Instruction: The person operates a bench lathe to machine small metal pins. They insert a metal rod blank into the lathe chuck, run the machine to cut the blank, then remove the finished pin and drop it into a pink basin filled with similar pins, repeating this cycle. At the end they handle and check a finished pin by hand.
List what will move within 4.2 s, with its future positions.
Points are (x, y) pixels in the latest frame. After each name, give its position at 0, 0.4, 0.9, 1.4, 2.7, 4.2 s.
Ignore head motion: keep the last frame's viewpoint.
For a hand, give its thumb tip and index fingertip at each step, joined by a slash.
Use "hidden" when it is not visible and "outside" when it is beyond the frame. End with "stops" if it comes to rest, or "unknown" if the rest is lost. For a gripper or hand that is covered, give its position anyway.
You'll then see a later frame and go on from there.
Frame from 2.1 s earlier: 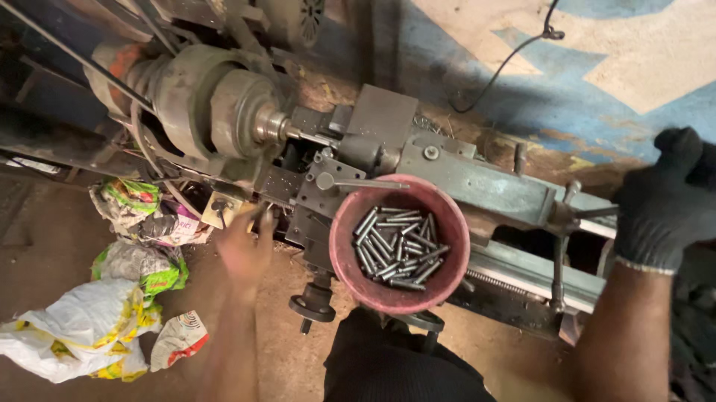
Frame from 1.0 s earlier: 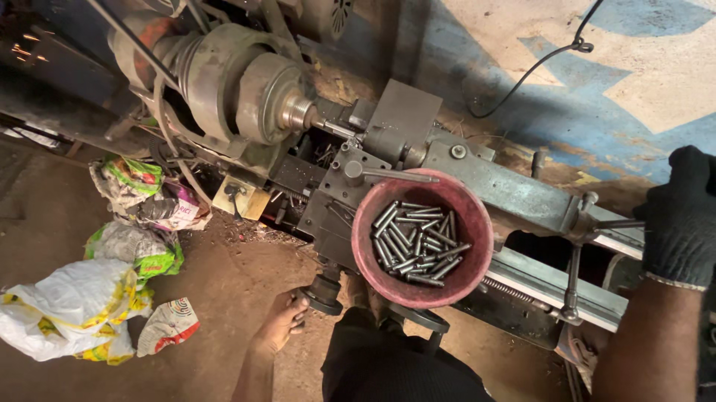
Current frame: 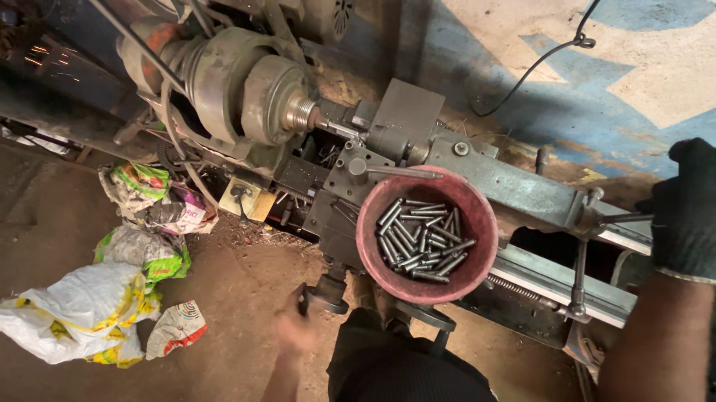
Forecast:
left hand: (335, 297)/(303, 279) (276, 286)/(294, 289) (390, 239)/(387, 237) (397, 224)/(393, 224) (347, 126)/(338, 131) (317, 303)/(314, 283)
right hand: (659, 176)/(671, 151) (654, 228)/(667, 217) (573, 247)/(569, 246) (595, 223)/(557, 238) (565, 216)/(574, 200) (684, 166)/(678, 175)

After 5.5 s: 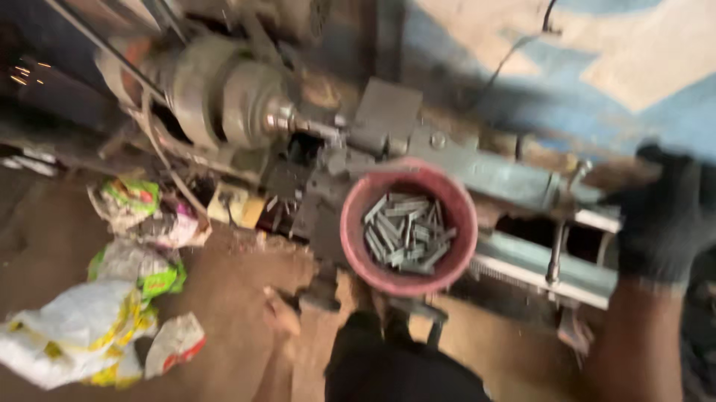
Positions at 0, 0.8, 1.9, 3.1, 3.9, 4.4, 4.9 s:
small steel pin: hidden hidden (288, 117) (336, 133) (322, 129) stops
left hand: (257, 282)/(289, 290) (402, 215)/(404, 209) (282, 135)/(289, 117) (324, 128)/(322, 132) (280, 238)/(274, 235) (352, 311)/(338, 307) (311, 299)/(314, 290)
right hand: (630, 184)/(651, 175) (552, 220)/(532, 223) (556, 220)/(535, 223) (603, 272)/(611, 261) (686, 223)/(655, 210) (668, 215)/(642, 215) (665, 219)/(643, 216)

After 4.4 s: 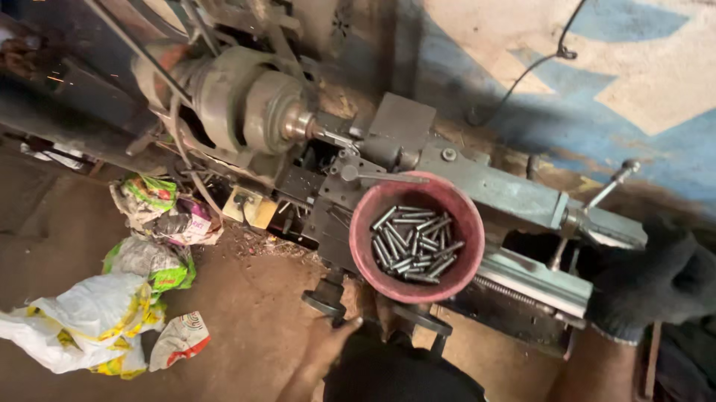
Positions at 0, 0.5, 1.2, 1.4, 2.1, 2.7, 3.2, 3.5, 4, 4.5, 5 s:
small steel pin: hidden hidden hidden hidden hidden hidden (396, 170) (356, 129) (349, 142) (347, 142) (336, 139)
left hand: (356, 318)/(342, 312) (317, 302)/(320, 294) (338, 313)/(298, 291) (307, 287)/(319, 292) (296, 272)/(289, 268) (396, 215)/(394, 214) (386, 187)/(392, 168) (350, 134)/(358, 125) (338, 137)/(333, 139) (336, 138)/(337, 138) (303, 278)/(293, 281)
right hand: (676, 239)/(650, 238) (674, 244)/(652, 239) (642, 232)/(642, 221) (603, 226)/(612, 221) (620, 181)/(659, 164) (587, 211)/(599, 190) (569, 213)/(582, 186) (561, 212)/(575, 187) (561, 211)/(572, 190) (684, 291)/(655, 278) (676, 147)/(653, 163)

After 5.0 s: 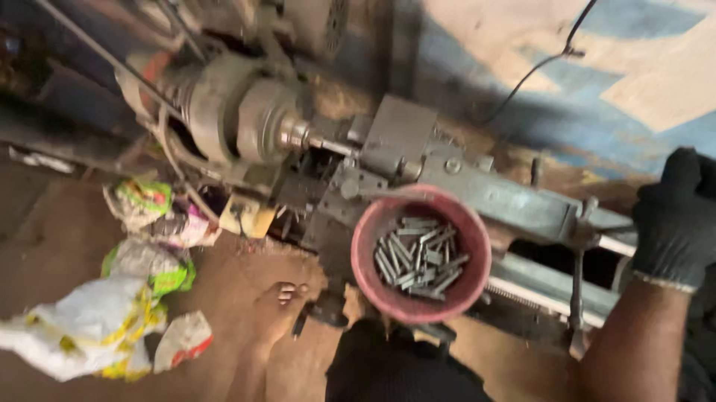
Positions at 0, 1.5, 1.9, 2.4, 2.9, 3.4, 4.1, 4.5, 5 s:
small steel pin: hidden hidden hidden hidden hidden (419, 253) (346, 147) stops
left hand: (304, 287)/(294, 289) (339, 319)/(303, 295) (297, 301)/(314, 308) (307, 280)/(301, 280) (394, 262)/(391, 253) (408, 255)/(402, 251) (336, 148)/(344, 143) (340, 143)/(333, 145) (336, 142)/(335, 142)
right hand: (691, 152)/(666, 168) (642, 185)/(656, 173) (641, 171)/(653, 165) (614, 284)/(590, 280) (585, 241)/(544, 239) (579, 247)/(545, 241) (571, 236)/(564, 242) (565, 227)/(578, 211) (662, 289)/(660, 286)

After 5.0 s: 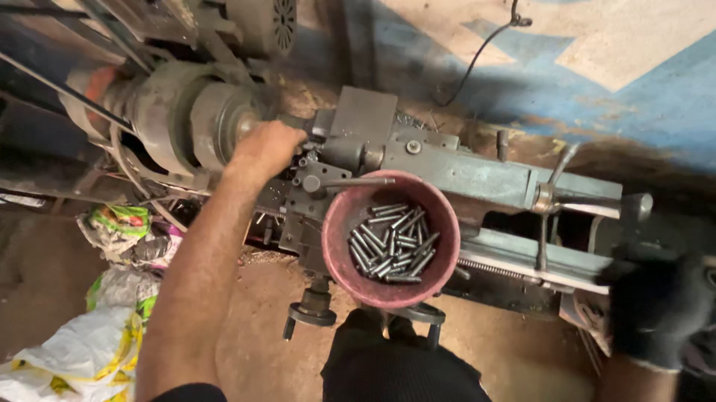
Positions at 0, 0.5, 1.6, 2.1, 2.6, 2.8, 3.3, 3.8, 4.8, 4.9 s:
small steel pin: hidden hidden hidden hidden hidden hidden hidden (287, 122) (309, 146) (310, 145)
left hand: (298, 141)/(298, 141) (266, 254)/(257, 249) (318, 315)/(302, 298) (295, 294)/(302, 301) (258, 304)/(276, 302) (281, 289)/(272, 288) (389, 213)/(392, 214) (292, 135)/(285, 123) (303, 133)/(293, 138) (303, 136)/(295, 135)
right hand: (628, 243)/(628, 240) (641, 113)/(622, 119) (623, 121)/(603, 134) (608, 138)/(604, 128) (551, 256)/(553, 256) (571, 240)/(558, 242) (536, 205)/(515, 210) (546, 211)/(527, 211) (707, 265)/(660, 262) (606, 267)/(660, 258)

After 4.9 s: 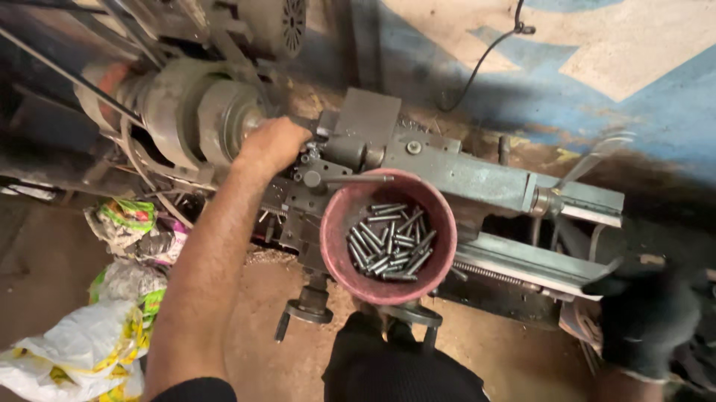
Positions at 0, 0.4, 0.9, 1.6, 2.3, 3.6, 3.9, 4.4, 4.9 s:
small steel pin: hidden hidden hidden hidden hidden hidden hidden (320, 126) (313, 144)
left hand: (307, 135)/(300, 134) (277, 199)/(268, 186) (329, 314)/(325, 317) (315, 316)/(306, 303) (295, 296)/(309, 301) (400, 243)/(381, 231) (408, 236)/(401, 228) (320, 131)/(320, 117) (292, 146)/(305, 143)
right hand: (605, 274)/(659, 267) (643, 141)/(643, 135) (600, 171)/(618, 138) (603, 174)/(624, 139) (586, 169)/(612, 139) (542, 219)/(521, 224) (545, 220)/(516, 226) (538, 222)/(533, 222) (535, 207)/(543, 184)

